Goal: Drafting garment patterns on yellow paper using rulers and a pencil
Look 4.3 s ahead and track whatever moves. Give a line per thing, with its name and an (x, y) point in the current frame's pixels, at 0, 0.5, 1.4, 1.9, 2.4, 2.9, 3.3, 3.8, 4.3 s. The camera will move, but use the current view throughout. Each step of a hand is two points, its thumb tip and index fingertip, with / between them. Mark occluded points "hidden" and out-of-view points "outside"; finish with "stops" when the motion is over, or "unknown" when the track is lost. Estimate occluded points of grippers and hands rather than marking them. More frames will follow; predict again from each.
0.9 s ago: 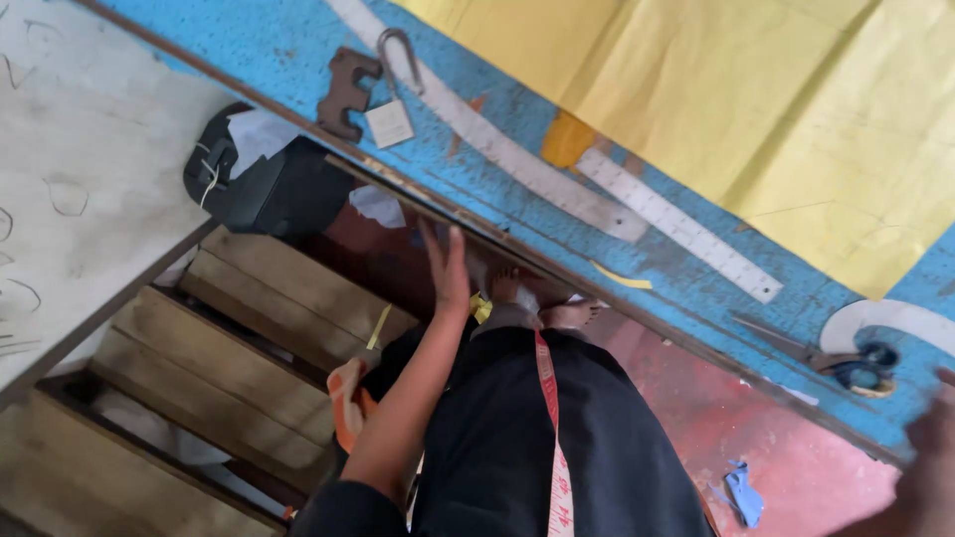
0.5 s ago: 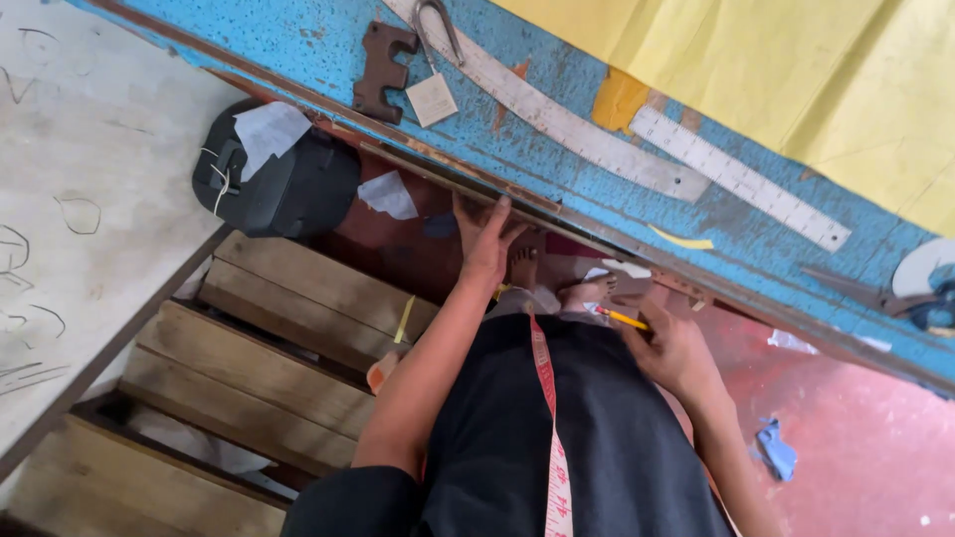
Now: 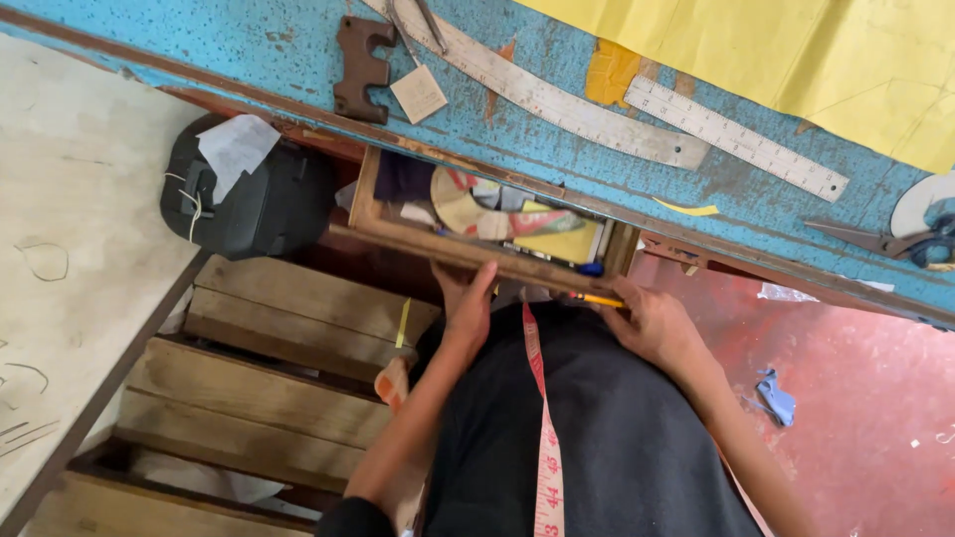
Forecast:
yellow pencil: (601, 300) (542, 228) (913, 74) (924, 54) (934, 36) (934, 53) (930, 60) (933, 72) (933, 72)
printed cardboard French curve template: (480, 221) (484, 237) (883, 3) outside outside outside outside outside outside
left hand: (500, 254)/(433, 239) (496, 290)/(453, 266) (482, 192)/(453, 166) unknown
right hand: (600, 311)/(604, 293) (552, 258)/(549, 230) (908, 103)/(917, 102) outside (891, 54)/outside (912, 50)/outside (915, 52)/(949, 44) (906, 69)/(951, 57) (910, 68)/(949, 59)

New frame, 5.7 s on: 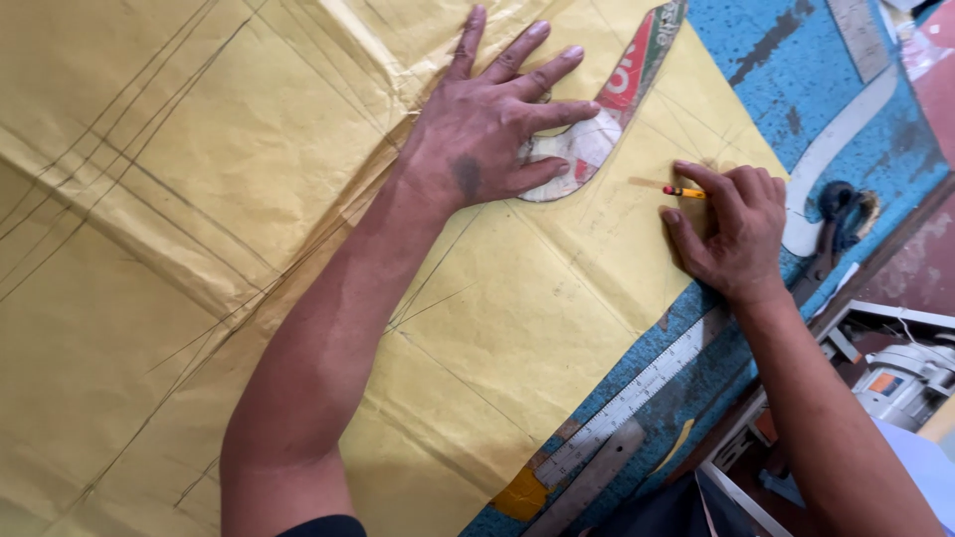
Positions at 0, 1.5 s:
yellow pencil: (688, 192) (675, 226)
right hand: (670, 207)/(683, 167) (651, 215)/(622, 208)

